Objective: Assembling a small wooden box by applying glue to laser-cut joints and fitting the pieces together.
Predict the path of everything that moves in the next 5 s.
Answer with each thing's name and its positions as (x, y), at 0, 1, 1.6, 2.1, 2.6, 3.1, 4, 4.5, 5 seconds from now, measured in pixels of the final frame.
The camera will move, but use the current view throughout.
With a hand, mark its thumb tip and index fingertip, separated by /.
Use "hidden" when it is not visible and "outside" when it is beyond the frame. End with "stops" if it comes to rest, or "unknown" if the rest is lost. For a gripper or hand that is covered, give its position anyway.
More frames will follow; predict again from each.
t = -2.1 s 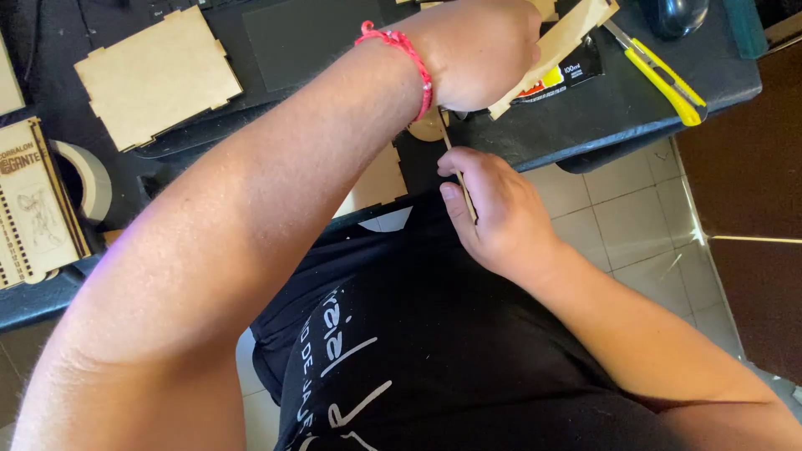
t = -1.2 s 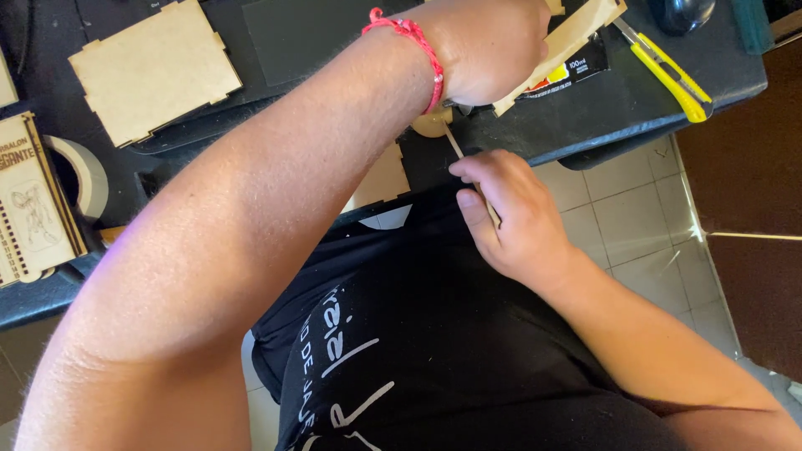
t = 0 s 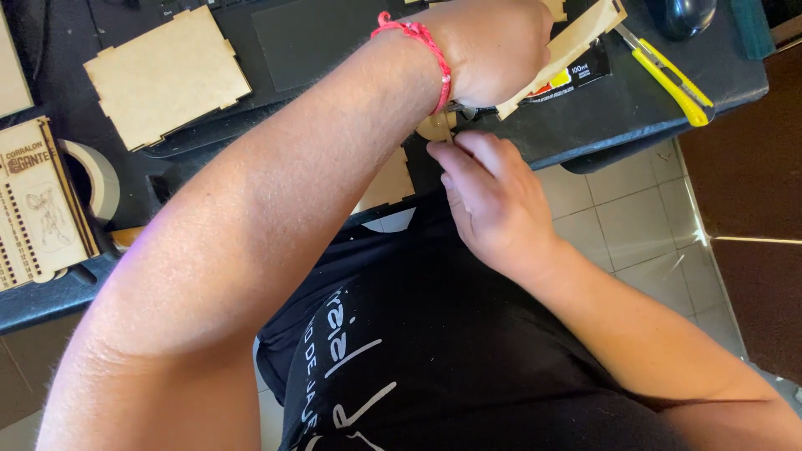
narrow wooden side panel with a ring tab: (563, 53) (563, 54) (563, 53) (566, 46) (381, 17) (343, 107) (437, 220) (374, 164) (341, 137)
thin wooden glue stick: (451, 140) (470, 174) (470, 174) (475, 181) (498, 164) (495, 161) (524, 117) (509, 168) (491, 222)
left hand: (494, 60)/(497, 84) (509, 57)/(507, 78) (530, 47)/(518, 71) (549, 34)/(526, 64) outside/(344, 34) (330, 130)/(308, 170) (415, 237)/(413, 247) (376, 187)/(365, 239) (347, 167)/(335, 225)
right hand: (449, 174)/(435, 147) (460, 183)/(451, 153) (464, 186)/(453, 159) (477, 205)/(458, 180) (490, 192)/(479, 178) (503, 180)/(478, 171) (532, 148)/(501, 133) (584, 230)/(515, 194) (522, 247)/(501, 235)

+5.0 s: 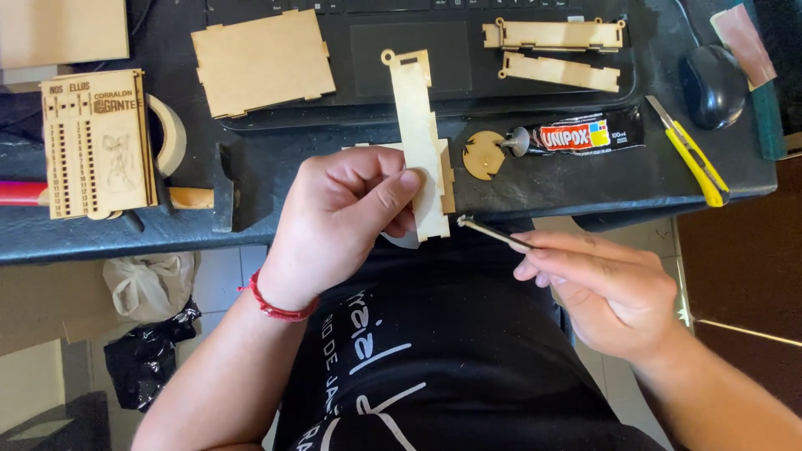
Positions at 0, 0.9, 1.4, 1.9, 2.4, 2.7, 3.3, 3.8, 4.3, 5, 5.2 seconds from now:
narrow wooden side panel with a ring tab: (420, 144) (428, 142) (439, 146) (449, 147) (451, 151) (458, 150) (461, 151) (461, 149) (466, 153) (468, 152) (470, 158)
thin wooden glue stick: (526, 248) (530, 250) (541, 251) (534, 244) (548, 250) (542, 244) (539, 251) (542, 240) (542, 250) (537, 265) (557, 251)
left hand: (417, 171)/(395, 220) (422, 172)/(399, 217) (430, 175)/(400, 224) (441, 180)/(409, 231) (443, 181)/(412, 235) (447, 181)/(415, 231) (453, 179)/(425, 229) (453, 178)/(419, 225) (455, 183)/(422, 228) (456, 184)/(423, 230) (458, 190)/(422, 236)
right hand: (551, 276)/(534, 261) (536, 265)/(533, 260) (554, 269)/(546, 258) (569, 254)/(544, 247) (594, 254)/(556, 248) (566, 242)/(546, 246) (547, 265)/(540, 259) (554, 252)/(547, 244) (558, 267)/(546, 256) (568, 263)/(543, 264) (597, 245)/(563, 246)

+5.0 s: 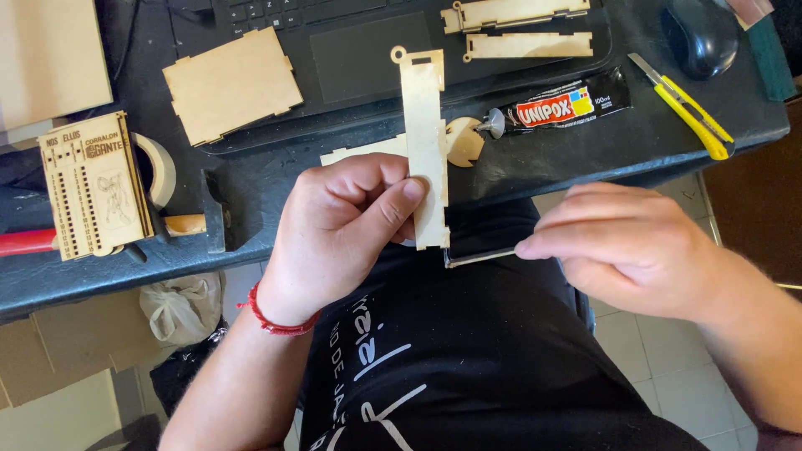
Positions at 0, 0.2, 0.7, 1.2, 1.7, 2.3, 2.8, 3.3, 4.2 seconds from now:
narrow wooden side panel with a ring tab: (426, 148) (429, 153) (432, 156) (435, 176) (445, 189) (447, 192) (448, 193) (455, 194) (451, 215)
thin wooden glue stick: (520, 251) (536, 234) (519, 248) (517, 239) (523, 262) (525, 266) (522, 260) (524, 260) (552, 183)
left hand: (419, 181)/(393, 230) (422, 187)/(392, 237) (422, 190)/(396, 239) (424, 203)/(443, 213) (437, 216)/(453, 225) (437, 219)/(455, 228) (437, 219)/(456, 228) (441, 220)/(456, 232) (440, 235)/(451, 252)
right hand: (551, 245)/(525, 248) (575, 223)/(541, 228) (555, 237)/(519, 240) (550, 240)/(522, 234) (561, 262)/(528, 255) (556, 264)/(529, 264) (554, 255)/(525, 257) (552, 246)/(518, 252) (577, 196)/(557, 172)

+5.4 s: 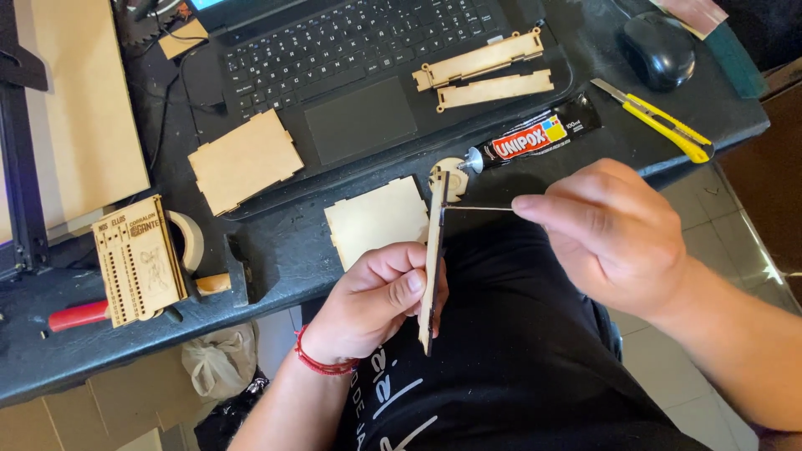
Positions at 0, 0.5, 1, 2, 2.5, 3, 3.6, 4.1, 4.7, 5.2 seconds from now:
narrow wooden side panel with a ring tab: (434, 261) (434, 239) (421, 237) (319, 209) (356, 195) (370, 191) (374, 192) (378, 192) (375, 191) (365, 180)
thin wooden glue stick: (516, 209) (543, 181) (531, 186) (515, 192) stops
left hand: (423, 279)/(441, 295) (425, 262)/(408, 296) (410, 260)/(397, 293) (291, 228)/(302, 226) (321, 205)/(322, 220) (327, 210)/(334, 218) (328, 208)/(338, 219) (334, 213)/(344, 215) (340, 197)/(340, 207) (341, 184)/(320, 195)
right hand: (542, 206)/(524, 201) (563, 193)/(553, 174) (644, 36)/(619, 22) (533, 179)/(519, 196) (421, 308)/(398, 270) (405, 311)/(372, 267) stops

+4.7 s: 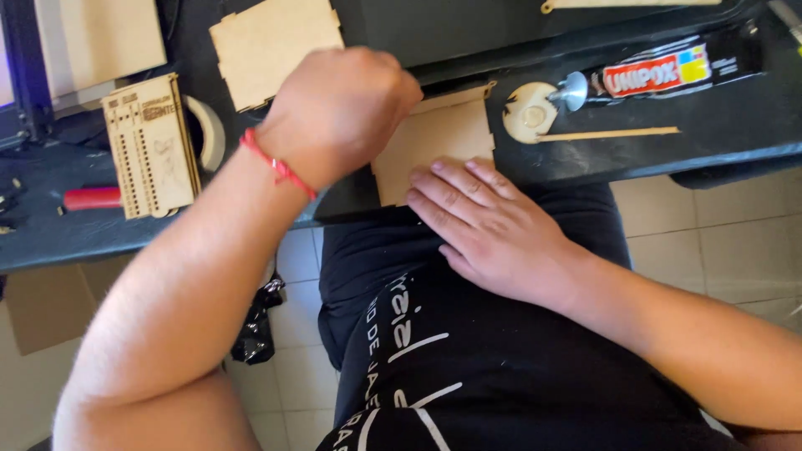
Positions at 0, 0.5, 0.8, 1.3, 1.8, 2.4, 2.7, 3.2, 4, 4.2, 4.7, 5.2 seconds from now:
narrow wooden side panel with a ring tab: (430, 104) (423, 86) (428, 41) (427, 64) (427, 177) (444, 221) (448, 208) (443, 206) (440, 196) stops
left hand: (387, 105)/(385, 117) (393, 87)/(365, 97) (396, 69)/(393, 73) (419, 114)/(417, 99) (447, 197)/(435, 178) (389, 248)/(378, 252) (391, 232)/(385, 235) (389, 230)/(383, 233) (383, 216)/(377, 222) stops
right hand: (445, 248)/(410, 195) (442, 248)/(408, 195) (440, 249)/(405, 193) (443, 245)/(410, 194) (492, 224)/(484, 212) (497, 227)/(515, 247) (502, 214)/(519, 234) (498, 210)/(510, 233) (492, 199)/(496, 236) (496, 196)/(500, 234) (499, 208)/(504, 215) (501, 194)/(496, 189)

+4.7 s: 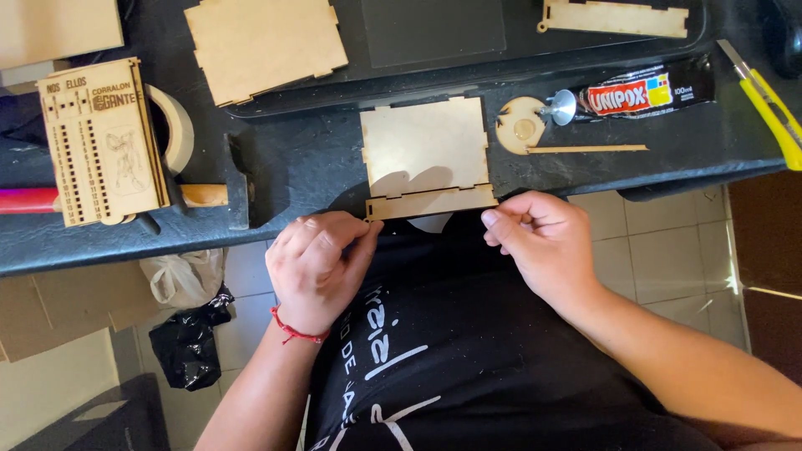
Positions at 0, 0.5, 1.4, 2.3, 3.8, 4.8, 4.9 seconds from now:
narrow wooden side panel with a ring tab: (431, 202) (428, 200) (426, 194) (425, 192) (428, 111) (404, 105) (404, 104)
rectangular wooden base panel with tabs: (425, 147) (425, 147) (423, 146) (417, 145) (437, 138) stops
left hand: (371, 223)/(368, 228) (371, 219)/(365, 225) (374, 194)/(370, 190) (391, 199)/(393, 190) (423, 140)/(409, 90) (407, 119)/(437, 102) (404, 123)/(439, 100)
right hand: (485, 215)/(490, 222) (490, 202)/(486, 197) (489, 183)/(488, 185) (481, 180)/(511, 193) (493, 103)/(496, 127) (460, 106)/(480, 126) (461, 105)/(482, 124)

